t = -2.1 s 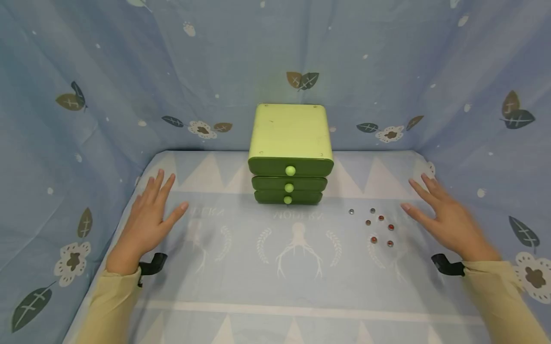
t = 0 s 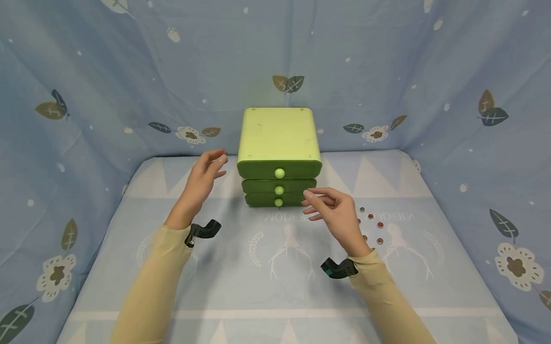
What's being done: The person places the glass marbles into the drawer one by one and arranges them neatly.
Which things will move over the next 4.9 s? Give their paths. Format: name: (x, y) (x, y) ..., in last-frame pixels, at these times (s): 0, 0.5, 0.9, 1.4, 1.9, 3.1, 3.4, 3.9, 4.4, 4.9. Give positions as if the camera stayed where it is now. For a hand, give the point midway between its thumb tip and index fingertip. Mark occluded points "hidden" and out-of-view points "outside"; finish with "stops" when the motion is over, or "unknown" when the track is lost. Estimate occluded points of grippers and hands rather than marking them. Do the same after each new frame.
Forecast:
green plastic drawer with round knob: (279, 170) (279, 170) (279, 170) (279, 170) (279, 171) (280, 177) (280, 181) (279, 183) (280, 186) (279, 188)
left hand: (222, 154) (230, 144) (235, 139) (239, 138) stops
right hand: (304, 193) (287, 185) (278, 182) (273, 178) (271, 174) (272, 185) (272, 189) (272, 197) (272, 204) (272, 211)

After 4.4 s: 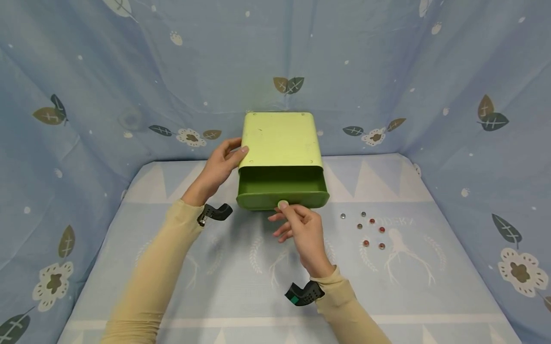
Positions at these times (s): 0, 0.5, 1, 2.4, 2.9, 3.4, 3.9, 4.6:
green plastic drawer with round knob: (282, 189) (282, 192) (284, 195) (282, 203) stops
right hand: (275, 207) (275, 214) (276, 221) (274, 241) (273, 245) stops

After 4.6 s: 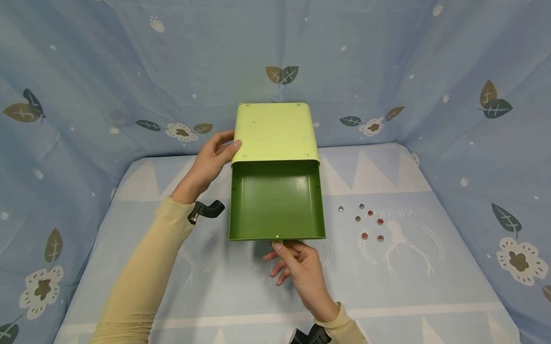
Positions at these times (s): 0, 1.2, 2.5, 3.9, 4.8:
right hand: (269, 246) (300, 275) (364, 241) (363, 235) (359, 237)

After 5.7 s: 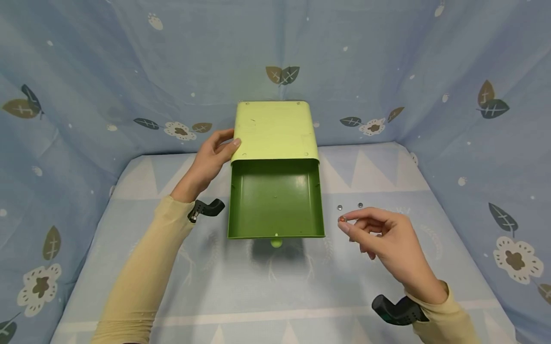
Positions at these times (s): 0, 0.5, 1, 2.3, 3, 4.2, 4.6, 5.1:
red glass marble: (342, 219) (325, 197) (307, 177) (270, 166) (268, 172) (266, 179) (268, 182) (269, 183)
right hand: (341, 223) (323, 202) (305, 183) (268, 168) (265, 176) (264, 184) stops

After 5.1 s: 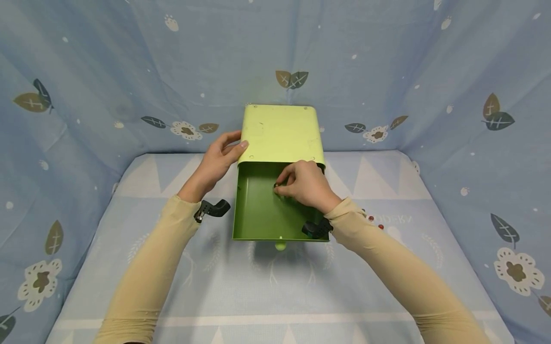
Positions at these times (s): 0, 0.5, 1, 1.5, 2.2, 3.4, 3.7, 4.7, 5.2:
red glass marble: (276, 185) (281, 209) (285, 235) stops
right hand: (273, 189) (272, 188) (277, 185) (296, 180) (356, 182) (385, 216) (387, 221) (380, 241) (379, 244)

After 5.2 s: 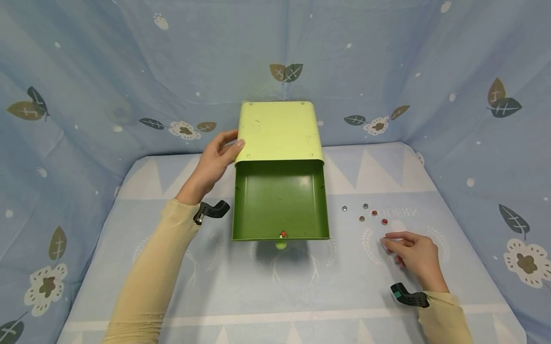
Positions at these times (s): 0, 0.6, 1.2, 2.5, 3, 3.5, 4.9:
clear glass marble with reddish core: (384, 238) (384, 239) (385, 241) (389, 231) (392, 225) (385, 220) (321, 188)
right hand: (382, 239) (384, 241) (384, 244) (388, 234) (391, 225) (385, 221) (321, 192)

